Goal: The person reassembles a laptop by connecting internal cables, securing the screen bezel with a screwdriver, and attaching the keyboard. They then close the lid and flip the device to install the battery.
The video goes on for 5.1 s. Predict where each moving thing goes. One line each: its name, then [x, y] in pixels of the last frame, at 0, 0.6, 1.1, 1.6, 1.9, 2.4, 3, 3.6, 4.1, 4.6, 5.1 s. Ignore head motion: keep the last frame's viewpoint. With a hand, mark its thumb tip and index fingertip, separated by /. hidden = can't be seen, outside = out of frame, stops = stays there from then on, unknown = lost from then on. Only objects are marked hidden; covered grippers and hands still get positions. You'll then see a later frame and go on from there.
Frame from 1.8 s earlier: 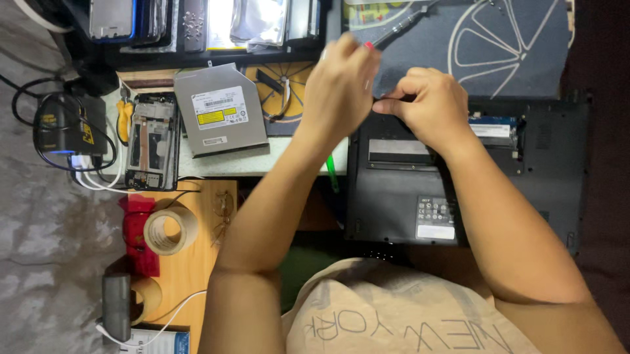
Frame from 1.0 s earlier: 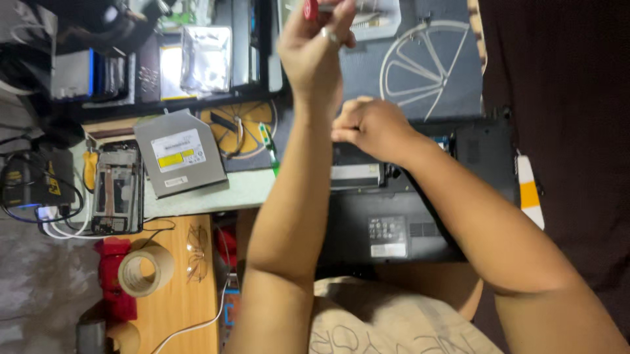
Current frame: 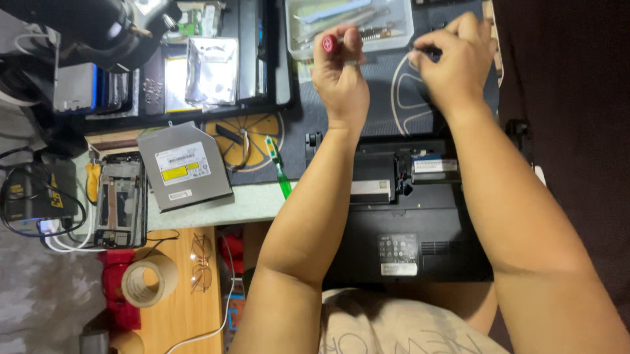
red-capped precision screwdriver: [345, 42] [346, 30] [364, 33] [367, 35] [369, 34] [368, 35] [353, 24] [350, 75] [378, 100] [372, 118] [377, 116]
black laptop: [420, 208] [420, 208] [420, 208] [420, 208] [420, 208] [420, 208] [420, 208] [421, 178] [417, 186] [417, 194] [418, 197]
tiny screw: hidden [412, 41] [401, 47] [400, 48] [399, 49] [401, 54] hidden hidden [392, 80] [379, 99] [383, 97]
left hand: [350, 33]/[352, 29] [348, 32]/[332, 14] [365, 32]/[333, 13] [367, 34]/[339, 16] [372, 35]/[342, 14] [378, 35]/[340, 12] [371, 31]/[331, 16] [359, 85]/[327, 59] [381, 126]/[374, 95] [380, 140]/[376, 112] [388, 139]/[382, 111]
right hand: [413, 58]/[420, 49] [414, 45]/[418, 40] [406, 52]/[408, 47] [404, 54]/[407, 52] [401, 54]/[407, 52] [407, 53]/[404, 52] [385, 166]/[394, 145] [367, 169]/[384, 135] [364, 178]/[380, 157] [356, 189]/[376, 162] [366, 189]/[377, 169]

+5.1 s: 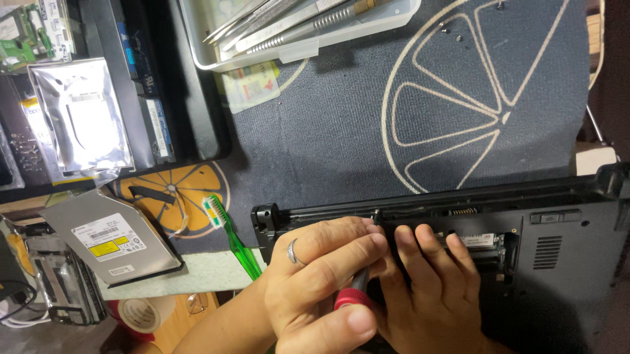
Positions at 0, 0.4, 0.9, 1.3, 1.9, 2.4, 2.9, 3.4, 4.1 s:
red-capped precision screwdriver: [362, 272] [373, 270] [397, 269] [390, 268] [389, 307] [401, 287] [391, 268] [391, 280] [377, 294]
black laptop: [441, 278] [440, 276] [441, 272] [438, 279] [431, 296] stops
left hand: [382, 313]/[364, 306] [395, 317]/[386, 308] [425, 283]/[429, 312] [415, 276]/[424, 281] [382, 276]/[400, 334] [408, 272]/[412, 304] [384, 246]/[399, 275] [383, 249]/[400, 300] [400, 283]/[383, 318]
right hand: [361, 285]/[380, 244] [365, 282]/[379, 242] [366, 282]/[383, 250] [343, 295]/[384, 239] [340, 304]/[372, 259] [341, 296]/[374, 252] [345, 296]/[376, 251] [346, 296]/[374, 252] [346, 291]/[379, 250]

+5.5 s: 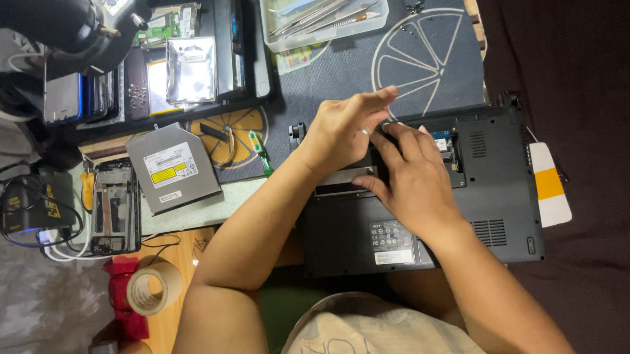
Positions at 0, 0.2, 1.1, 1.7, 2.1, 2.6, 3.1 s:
red-capped precision screwdriver: [386, 108] [386, 105] [379, 102] [379, 96] [351, 96] [349, 96] [354, 90]
tiny screw: hidden hidden hidden [396, 91] [384, 108] stops
left hand: [384, 112]/[390, 88] [383, 106]/[385, 83] [383, 105]/[386, 79] [382, 102]/[381, 76] [352, 97]/[318, 83] [360, 98]/[323, 82] [372, 102]/[332, 70]
right hand: [357, 179]/[375, 130] [363, 169]/[376, 129] [415, 26]/[417, 25] [400, 89]/[402, 87] [388, 107]/[393, 103] [385, 110]/[389, 106] [383, 107]/[387, 103]

